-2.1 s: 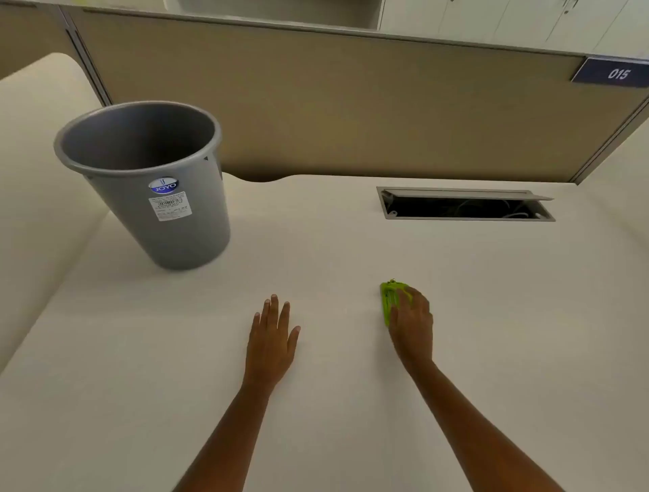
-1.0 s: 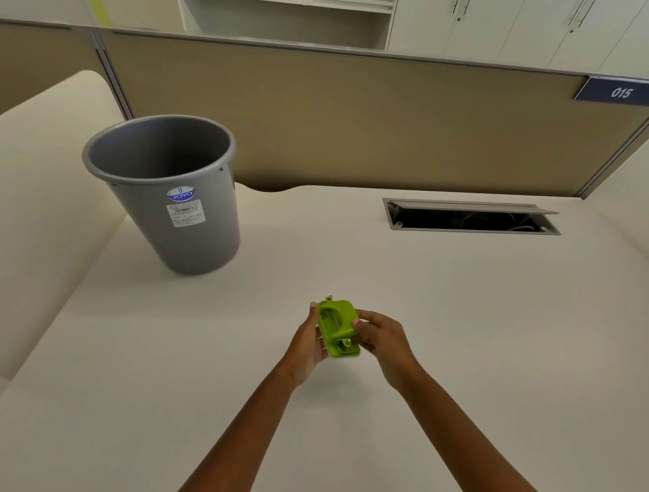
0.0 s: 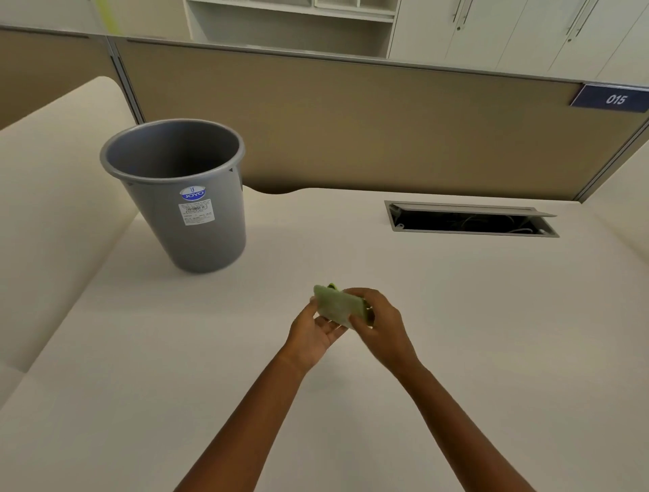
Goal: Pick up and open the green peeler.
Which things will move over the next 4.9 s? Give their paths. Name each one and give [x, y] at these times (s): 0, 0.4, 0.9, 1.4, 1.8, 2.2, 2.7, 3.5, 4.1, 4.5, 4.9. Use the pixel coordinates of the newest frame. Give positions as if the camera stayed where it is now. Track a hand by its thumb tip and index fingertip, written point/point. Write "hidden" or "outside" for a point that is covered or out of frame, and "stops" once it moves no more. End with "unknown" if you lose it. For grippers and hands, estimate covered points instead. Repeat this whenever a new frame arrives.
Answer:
green plastic peeler/punch body: [343, 303] [332, 301] [334, 317] [331, 316] [330, 316] [332, 320] [332, 316] [322, 299] [334, 303] [345, 291] [346, 291]
left hand: [321, 297]/[335, 296] [305, 289]/[330, 286] [309, 291]/[341, 297] [319, 290]/[342, 298] [309, 289]/[347, 303] [318, 291]/[350, 311] [318, 287]/[350, 305] [294, 279]/[332, 280] [312, 279]/[344, 284] [326, 298]/[350, 293] [323, 302]/[345, 298]
right hand: [354, 316]/[344, 294] [337, 325]/[325, 303] [335, 299]/[333, 296] [336, 303]/[330, 299] [360, 282]/[350, 287] [349, 285]/[343, 303] [352, 290]/[350, 307] [350, 322]/[339, 318] [339, 285]/[336, 298] [352, 278]/[347, 285] [352, 277]/[348, 289]

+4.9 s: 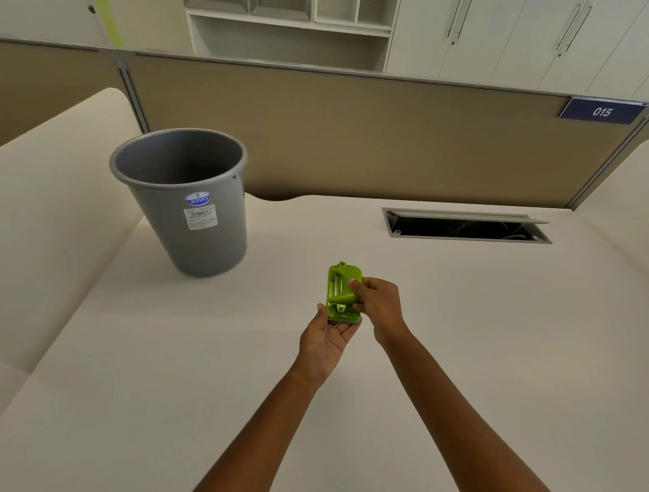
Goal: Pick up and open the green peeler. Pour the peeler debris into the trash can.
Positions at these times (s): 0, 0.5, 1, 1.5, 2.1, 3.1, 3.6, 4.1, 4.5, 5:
green plastic peeler/punch body: [345, 293] [344, 294] [344, 297] [332, 311] [337, 299] [369, 284] [394, 331] [396, 338] [391, 342] [391, 342]
clear plastic debris tray: hidden hidden hidden hidden [323, 315] [326, 307] [322, 311] [324, 311] [330, 303] [339, 294]
left hand: [323, 304]/[344, 300] [324, 308]/[343, 302] [323, 309]/[342, 305] [310, 292]/[333, 286] [308, 291]/[335, 287] [306, 287]/[333, 281] [305, 290]/[330, 290] [309, 291]/[333, 291] [312, 285]/[336, 281] [321, 279]/[335, 280]
right hand: [350, 279]/[346, 291] [350, 279]/[347, 290] [351, 282]/[347, 289] [337, 294]/[336, 303] [352, 289]/[347, 295] [385, 279]/[379, 283] [406, 324]/[400, 332] [408, 333]/[402, 344] [377, 297]/[358, 307] [349, 290]/[324, 287]

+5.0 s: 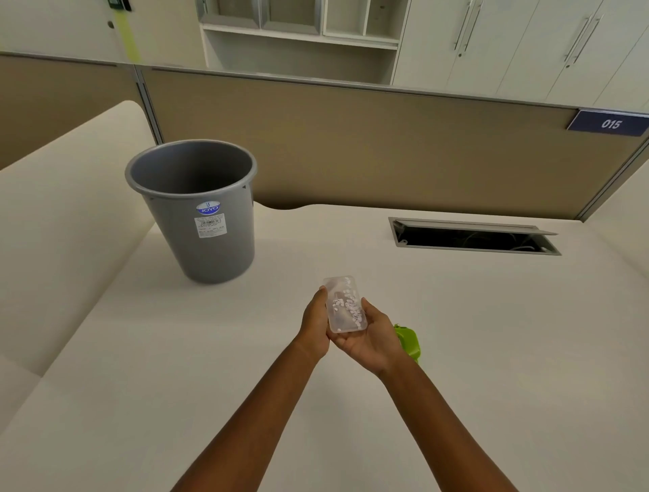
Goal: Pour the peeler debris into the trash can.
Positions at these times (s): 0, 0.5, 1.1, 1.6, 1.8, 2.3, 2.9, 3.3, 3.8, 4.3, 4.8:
clear plastic debris tray: [345, 303] [330, 283] [259, 186] [207, 162] [193, 173] [202, 169] [213, 165] [203, 162] [213, 171] [262, 208] [294, 281]
left hand: [327, 288]/[341, 289] [278, 258]/[275, 244] [188, 182]/[133, 161] [191, 187]/[134, 174] [192, 187]/[134, 174] [191, 188]/[134, 173] [192, 188]/[133, 174] [192, 188]/[134, 173] [192, 187]/[134, 174] [186, 191]/[132, 176] [261, 271]/[290, 273]
right hand: [355, 299]/[331, 296] [341, 278]/[314, 280] [270, 183]/[247, 184] [204, 148]/[205, 160] [189, 161]/[200, 174] [200, 182]/[209, 182] [208, 147]/[214, 158] [203, 149]/[206, 154] [211, 156]/[218, 162] [276, 202]/[265, 207] [310, 277]/[287, 280]

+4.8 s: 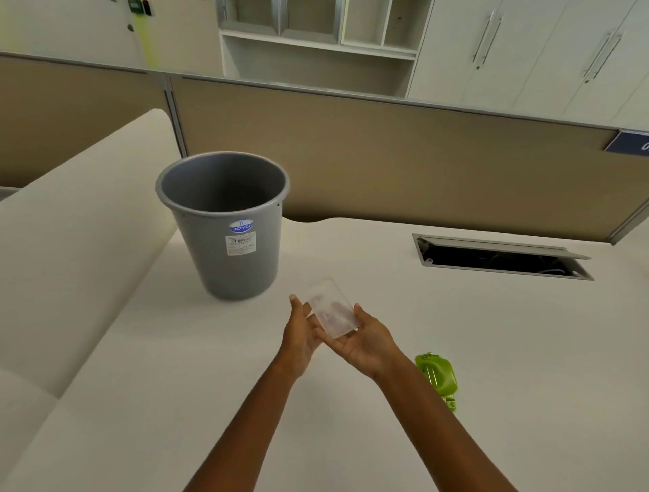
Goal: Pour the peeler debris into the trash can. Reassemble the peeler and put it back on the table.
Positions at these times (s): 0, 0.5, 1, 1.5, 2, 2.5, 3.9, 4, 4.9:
green plastic peeler/punch body: [437, 380] [437, 380] [438, 384] [395, 370] [378, 371] [379, 366] [385, 381] [382, 374] [382, 364]
clear plastic debris tray: [332, 308] [355, 350] [366, 366] [364, 371] hidden hidden hidden hidden hidden
left hand: [295, 296]/[322, 297] [332, 324]/[366, 328] [347, 338]/[379, 346] [348, 344]/[380, 348] [354, 344]/[388, 353] [355, 341]/[387, 347] [374, 349]/[396, 358] [371, 344]/[390, 354] [367, 339]/[379, 343]
right hand: [349, 304]/[325, 307] [414, 360]/[405, 356] [449, 378]/[451, 373] [409, 369]/[404, 359] [394, 367]/[388, 358] [393, 364]/[390, 353] [401, 348]/[397, 361] [400, 356]/[387, 357] [412, 357]/[399, 360]

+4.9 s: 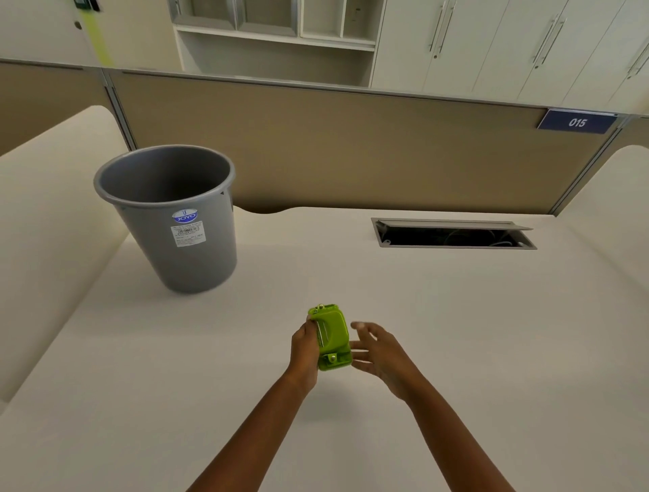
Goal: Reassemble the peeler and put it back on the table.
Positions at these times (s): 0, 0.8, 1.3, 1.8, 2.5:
green plastic peeler/punch body: [331, 337] [342, 337] [341, 335] [341, 327] [342, 327]
left hand: [315, 314]/[329, 318] [330, 361]/[339, 355] [328, 356]/[340, 353] [351, 359]/[349, 348] [348, 353]/[347, 348]

